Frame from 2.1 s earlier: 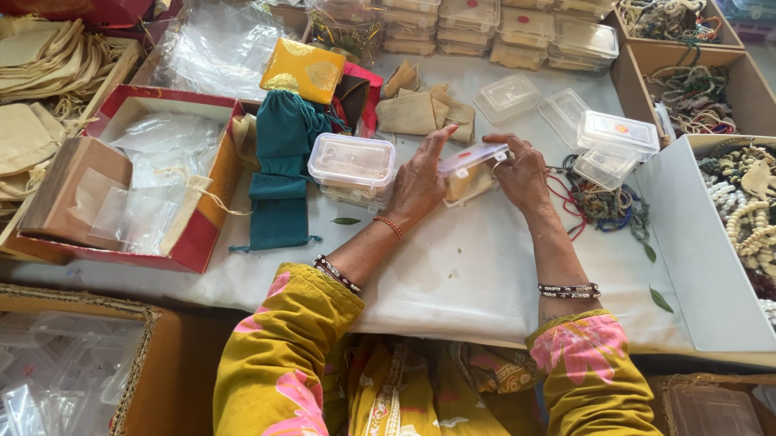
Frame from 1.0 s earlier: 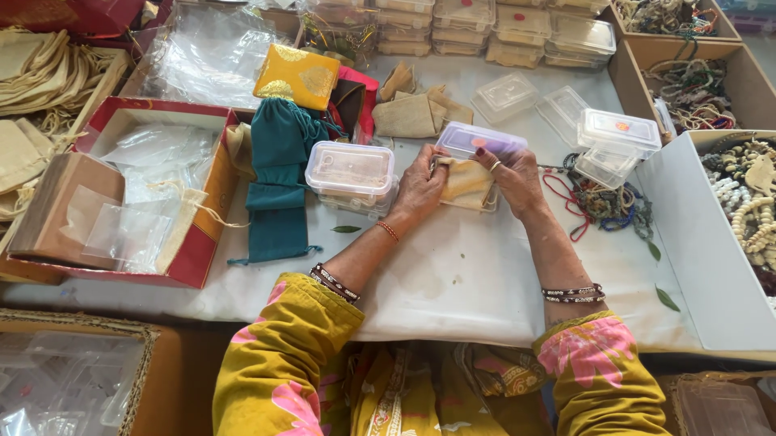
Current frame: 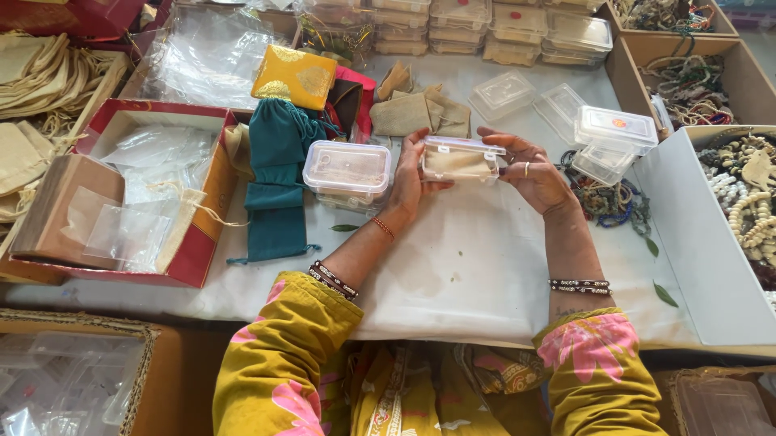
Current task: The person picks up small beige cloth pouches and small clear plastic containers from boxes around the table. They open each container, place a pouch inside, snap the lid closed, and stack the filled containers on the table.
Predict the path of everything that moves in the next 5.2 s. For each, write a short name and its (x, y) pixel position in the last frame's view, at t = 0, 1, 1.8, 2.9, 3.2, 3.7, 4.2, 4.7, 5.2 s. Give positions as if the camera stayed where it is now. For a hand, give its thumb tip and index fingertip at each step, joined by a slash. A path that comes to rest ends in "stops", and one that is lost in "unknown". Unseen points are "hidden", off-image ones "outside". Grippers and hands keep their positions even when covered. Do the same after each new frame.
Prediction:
clear plastic container with red sticker: (461, 161) (471, 167) (469, 146) (486, 150) (483, 150) (466, 155) (468, 162) (512, 115) (357, 167)
beige cloth pouch: (460, 166) (466, 172) (465, 150) (480, 155) (480, 160) (468, 162) (468, 168) (509, 119) hidden
left hand: (421, 145)/(428, 128) (464, 175)/(442, 126) (424, 143)/(426, 130) (449, 165)/(440, 135) (463, 177)/(443, 116) (455, 152)/(441, 125) (456, 155)/(455, 133) (488, 220)/(493, 200) (483, 219)/(498, 193)
right hand: (506, 173)/(486, 139) (484, 164)/(486, 147) (508, 175)/(496, 121) (507, 143)/(507, 135) (506, 147)/(499, 138) (498, 149)/(486, 133) (499, 148)/(486, 135) (535, 130)/(543, 111) (401, 206)/(379, 195)

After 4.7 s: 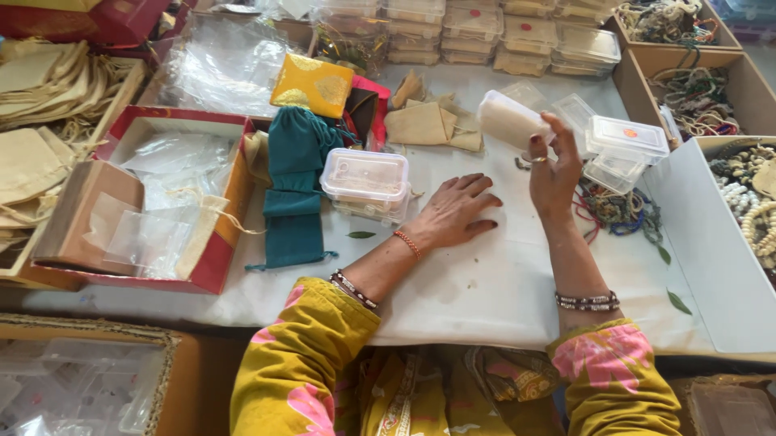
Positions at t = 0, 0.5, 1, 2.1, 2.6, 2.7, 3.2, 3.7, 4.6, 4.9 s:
clear plastic container with red sticker: (514, 121) (363, 170) stops
clear plastic container with red sticker: (627, 138) (627, 138) (627, 138) (481, 160) (499, 162) (514, 164) (509, 204) (481, 205) (475, 153) (490, 150)
beige cloth pouch: (415, 125) (415, 125) (415, 125) (415, 125) (415, 125) (415, 125) (415, 125) (405, 125) (516, 169) (498, 178)
left hand: (490, 225)/(495, 205) (486, 223)/(500, 198) (494, 228)/(499, 203) (471, 163)/(448, 147) (492, 195)/(461, 139) (501, 212)/(487, 153) (493, 203)/(503, 191) (490, 195)/(479, 179) (474, 178)/(476, 167) (484, 181)/(483, 171)
right hand: (537, 136)/(545, 117) (405, 210)/(384, 198) (557, 136)/(569, 115) (515, 175)/(506, 148) (542, 132)/(521, 143) (547, 133)/(529, 148) (544, 131)/(550, 128) (420, 167)/(423, 157) (539, 155)/(543, 142) (513, 164)/(511, 154)

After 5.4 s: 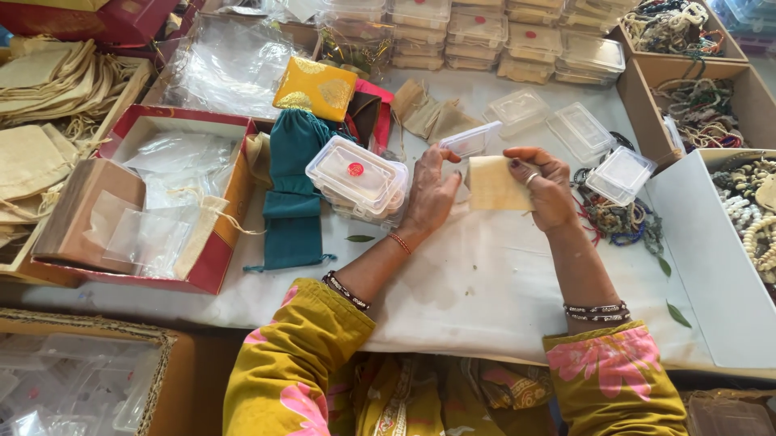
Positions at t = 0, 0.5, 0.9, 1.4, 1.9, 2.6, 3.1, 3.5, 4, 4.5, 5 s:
clear plastic container with red sticker: (475, 157) (478, 158) (479, 156) (480, 158) (486, 168) (482, 166) (482, 172) stops
beige cloth pouch: (500, 183) (490, 182) (490, 188) (504, 186) (508, 184) (497, 181) (478, 198) (485, 191) stops
left hand: (458, 174)/(457, 158) (464, 182)/(465, 163) (467, 185)/(467, 163) (464, 181)/(467, 175) (484, 202)/(489, 173) (456, 193)/(471, 157) (456, 190)/(474, 152) (454, 192)/(467, 146) (461, 197)/(466, 160) (461, 196)/(471, 162) (452, 181)/(468, 141)
right hand: (510, 165)/(506, 154) (528, 163)/(505, 145) (521, 191)/(504, 160) (516, 176)/(517, 175) (523, 163)/(518, 169) (514, 167)/(509, 159) (489, 189)/(484, 172) (505, 177)/(523, 139) (499, 186)/(516, 151) (503, 195)/(509, 164) (518, 163)/(522, 134)

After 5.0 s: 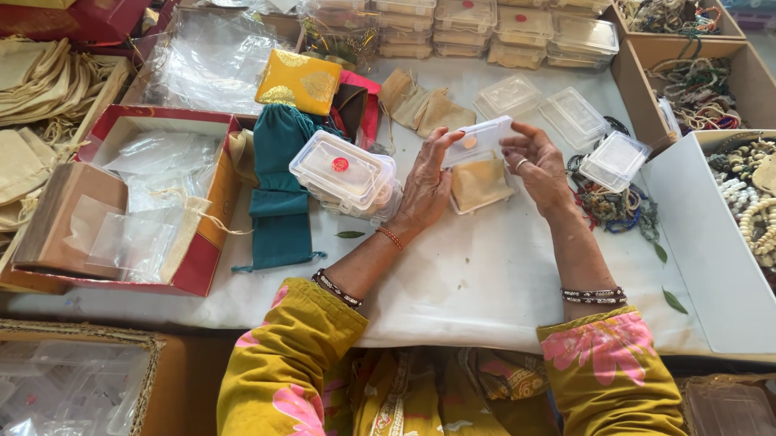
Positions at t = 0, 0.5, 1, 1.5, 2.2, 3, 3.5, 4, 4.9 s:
clear plastic container with red sticker: (479, 166) (490, 159) (489, 157) (487, 157) (488, 163) (484, 164) (482, 179) (487, 165) (506, 141)
beige cloth pouch: (479, 184) (484, 177) (488, 179) (483, 176) (485, 180) (481, 180) (482, 185) (487, 172) (504, 146)
left hand: (444, 173)/(460, 132) (451, 177)/(438, 137) (459, 181)/(474, 152) (449, 184)/(467, 141) (469, 189)/(463, 155) (461, 169)/(442, 128) (468, 200)/(465, 158) (468, 170)/(460, 149) (476, 185)/(471, 149)
right hand: (511, 153)/(514, 123) (520, 139)/(522, 139) (517, 142)/(518, 141) (517, 145)/(519, 141) (493, 167)/(509, 145) (506, 168)/(509, 131) (491, 187)/(481, 173) (502, 174)/(495, 148) (515, 150)/(525, 127)

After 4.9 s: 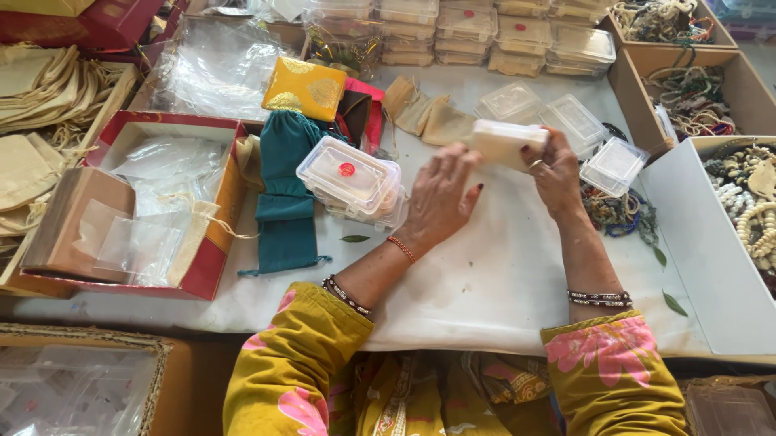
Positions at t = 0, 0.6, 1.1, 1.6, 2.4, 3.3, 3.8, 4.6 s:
clear plastic container with red sticker: (508, 144) (364, 165) (354, 171) stops
clear plastic container with red sticker: (615, 166) (615, 166) (615, 166) (613, 159) (503, 180) (482, 185) (457, 176) (471, 171)
left hand: (478, 187)/(474, 152) (489, 224)/(503, 204) (490, 233)/(501, 206) (489, 235)/(502, 209) (490, 213)/(472, 146) (481, 191)/(442, 141) (461, 170)/(426, 148) (463, 171)/(432, 145)
right hand: (517, 152)/(526, 130) (402, 202)/(404, 177) (443, 172)/(444, 146) (596, 164)/(614, 149) (551, 136)/(518, 146) (492, 168)/(478, 172) (480, 191)/(480, 174) (507, 156)/(505, 158)

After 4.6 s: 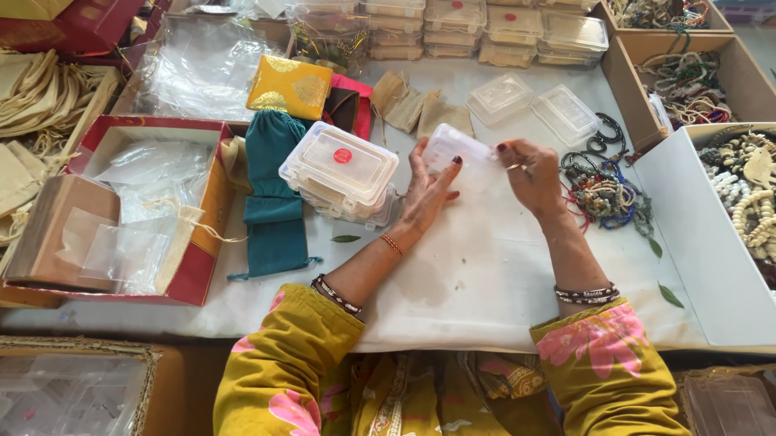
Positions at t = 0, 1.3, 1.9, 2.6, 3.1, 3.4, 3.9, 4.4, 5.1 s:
clear plastic container with red sticker: (464, 161) (481, 171) (455, 139) (466, 160) stops
beige cloth pouch: (443, 116) (443, 116) (488, 121) (546, 128) (474, 165) (451, 158) (480, 149) (465, 179) (459, 185)
left hand: (457, 162)/(425, 137) (452, 180)/(457, 152) (457, 172)/(423, 126) (463, 178)/(453, 146) (460, 171)/(460, 148) (443, 162)/(433, 134) (447, 161)/(441, 134) (440, 166)/(437, 139) (437, 184)/(445, 151)
right hand: (500, 146)/(498, 148) (554, 123)/(509, 134) (469, 180)/(473, 145) (591, 117)/(596, 112) (503, 144)/(499, 135) (490, 179)/(466, 152) (496, 156)/(496, 141) (469, 170)/(469, 164) (464, 187)/(472, 163)

